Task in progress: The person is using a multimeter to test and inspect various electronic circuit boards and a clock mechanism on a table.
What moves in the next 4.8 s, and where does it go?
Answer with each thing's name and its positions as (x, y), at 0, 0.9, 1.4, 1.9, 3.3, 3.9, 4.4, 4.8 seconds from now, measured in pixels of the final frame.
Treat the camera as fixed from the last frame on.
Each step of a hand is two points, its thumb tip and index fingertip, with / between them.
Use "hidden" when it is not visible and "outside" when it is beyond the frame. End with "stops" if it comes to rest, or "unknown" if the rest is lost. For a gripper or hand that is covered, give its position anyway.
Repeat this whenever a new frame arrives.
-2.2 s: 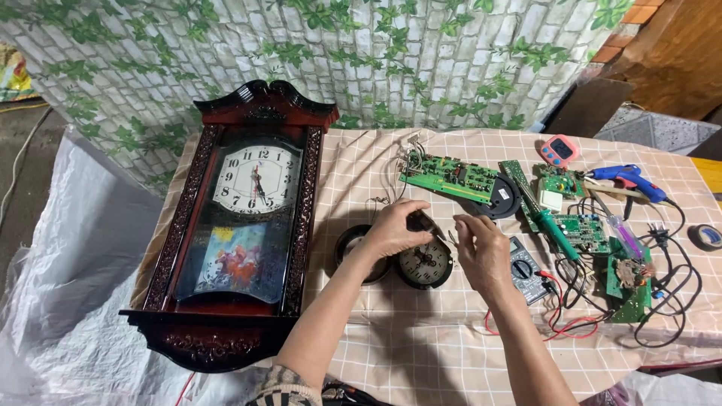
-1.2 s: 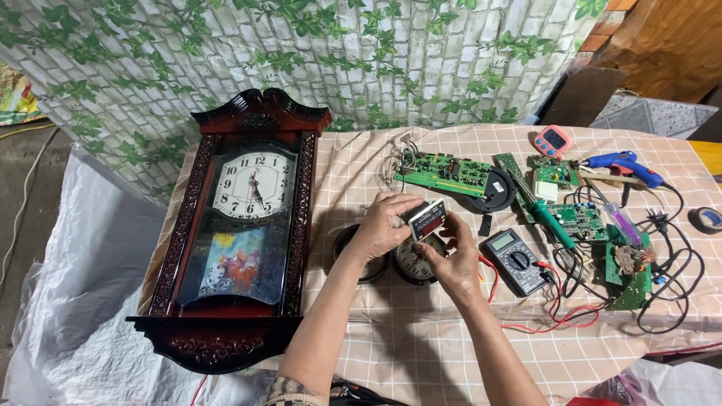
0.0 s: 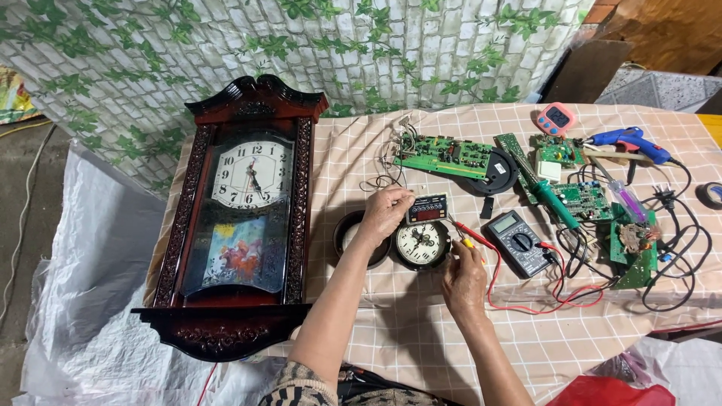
small round clock with white dial: (422, 244) (423, 244) (427, 252) (430, 248) (428, 248) (432, 239) (427, 235) (424, 226)
left hand: (413, 199)/(417, 196) (411, 197)/(416, 198) (415, 197)/(420, 198) (415, 201)/(420, 202) (423, 216)/(428, 207) (445, 267)/(415, 220) (442, 266)/(411, 219) (439, 258)/(407, 215)
right hand: (453, 256)/(455, 243) (455, 242)/(456, 228) (455, 246)/(453, 229) (458, 243)/(457, 230) (455, 245)/(460, 236) (470, 251)/(474, 242) (478, 257)/(480, 247) (482, 263)/(484, 254)

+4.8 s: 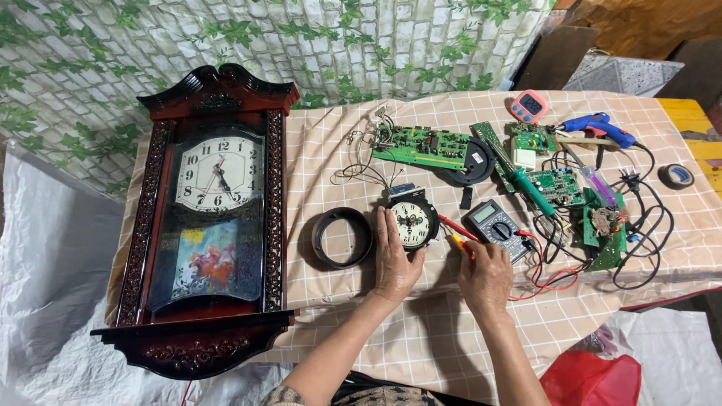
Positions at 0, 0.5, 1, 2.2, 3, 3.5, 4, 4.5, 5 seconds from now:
small round clock with white dial: (411, 224) (412, 223) (409, 223) (414, 228) (402, 228) stops
yellow and red screwdriver: (460, 241) (469, 257) (466, 265) (480, 272) (455, 270) (445, 266) (445, 265) (445, 269) (452, 276)
left hand: (423, 252)/(389, 210) (425, 247)/(386, 210) (421, 245)/(384, 211) (434, 251)/(386, 209) (396, 237)/(395, 226) (381, 230)/(397, 225) (371, 227)/(412, 227) (370, 229)/(419, 228) (376, 224)/(408, 222)
right hand: (466, 254)/(467, 246) (479, 269)/(478, 260) (477, 279)/(475, 269) (495, 284)/(497, 276) (465, 282)/(468, 272) (454, 277)/(456, 269) (455, 278)/(455, 269) (453, 282)/(456, 272) (463, 286)/(467, 278)

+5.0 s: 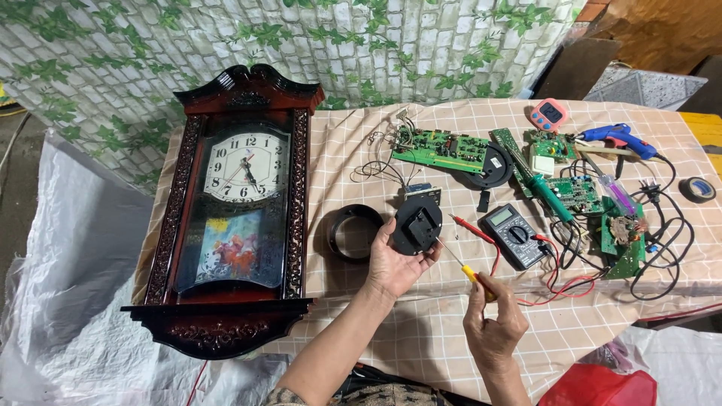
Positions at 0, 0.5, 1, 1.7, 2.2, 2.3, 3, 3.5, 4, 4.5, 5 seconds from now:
yellow and red screwdriver: (468, 272) (456, 274) (455, 274) (459, 274) (458, 275) (457, 274) (450, 273) (455, 272) (456, 269) stops
left hand: (395, 219)/(425, 220) (391, 219)/(422, 218) (394, 219)/(423, 217) (402, 224)/(426, 221) (409, 227)/(429, 226) (407, 226)/(425, 224) (405, 224)/(425, 223) (412, 225)/(422, 221) (411, 220)/(430, 220) stops
right hand: (478, 283)/(483, 275) (467, 285)/(470, 278) (465, 287)/(468, 277) (472, 284)/(470, 277) (462, 284)/(467, 275) (466, 280)/(462, 280) (450, 281)/(455, 267) (465, 270)/(456, 278) (458, 273)/(461, 264) (456, 269)/(452, 272) (455, 274)/(457, 265)

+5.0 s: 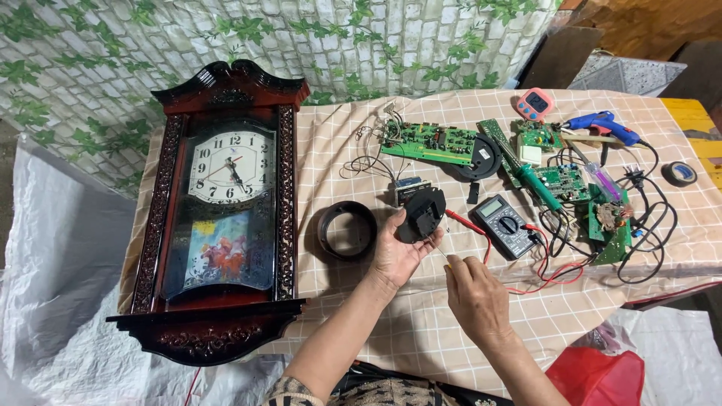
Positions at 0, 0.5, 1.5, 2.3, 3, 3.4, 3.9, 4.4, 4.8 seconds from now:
small round clock with white dial: (421, 214) (423, 213) (427, 217) (425, 219) (428, 224) (429, 226) (428, 229) (422, 223) (420, 225)
yellow and red screwdriver: (447, 258) (445, 256) (451, 260) (461, 273) (462, 266) (461, 264) (457, 257) (462, 263) (457, 263)
left hand: (404, 211)/(426, 210) (409, 213)/(424, 209) (408, 212)/(433, 209) (405, 214)/(430, 210) (409, 220)/(429, 216) (408, 224)/(432, 220) (410, 227)/(428, 227) (408, 228)/(417, 221) (410, 228)/(415, 225)

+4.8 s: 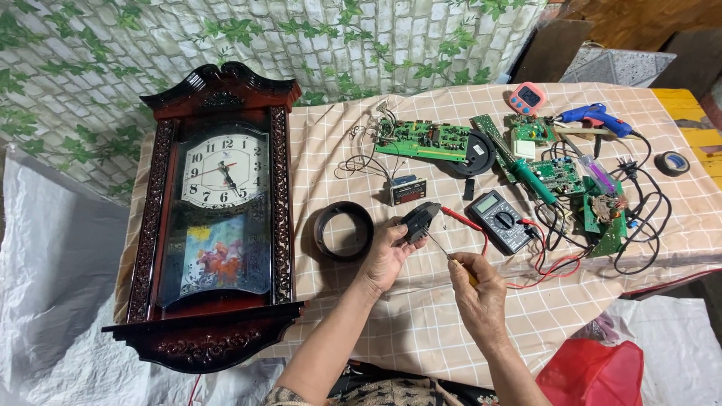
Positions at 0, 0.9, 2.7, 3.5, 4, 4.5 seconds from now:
yellow and red screwdriver: (453, 261) (468, 260) (455, 244) stops
left hand: (406, 227)/(410, 223) (434, 260)/(424, 230) (441, 256)/(430, 212) (438, 254)/(427, 213) stops
right hand: (452, 263)/(450, 265) (462, 256)/(467, 247) outside outside unknown

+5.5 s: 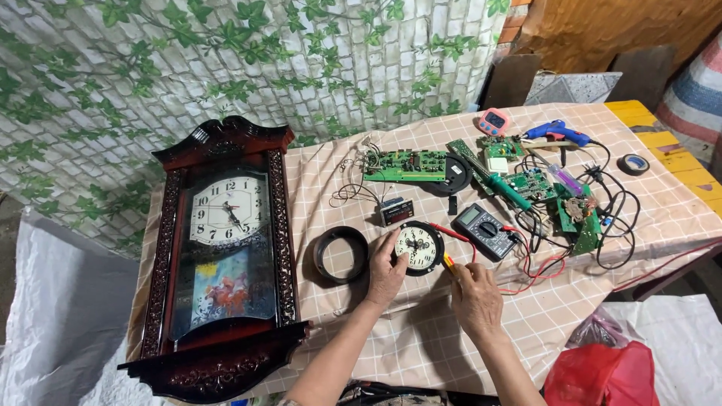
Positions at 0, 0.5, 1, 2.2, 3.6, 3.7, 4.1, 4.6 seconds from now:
small round clock with white dial: (417, 248) (418, 249) (420, 250) (428, 238) (418, 246) stops
red multimeter probe: (450, 232) (450, 232) (450, 232) (450, 232) (443, 227) (444, 229) (510, 211) (493, 210)
left hand: (404, 254)/(400, 229) (401, 249)/(401, 224) (405, 247)/(407, 218) (409, 244)/(399, 220) (397, 238)/(398, 223) stops
right hand: (453, 279)/(456, 266) (454, 274)/(455, 258) (444, 261)/(450, 248) (452, 259)/(448, 263) (455, 243)/(457, 236) (456, 242)/(459, 236) (510, 236)/(505, 221) (484, 234)/(488, 230)

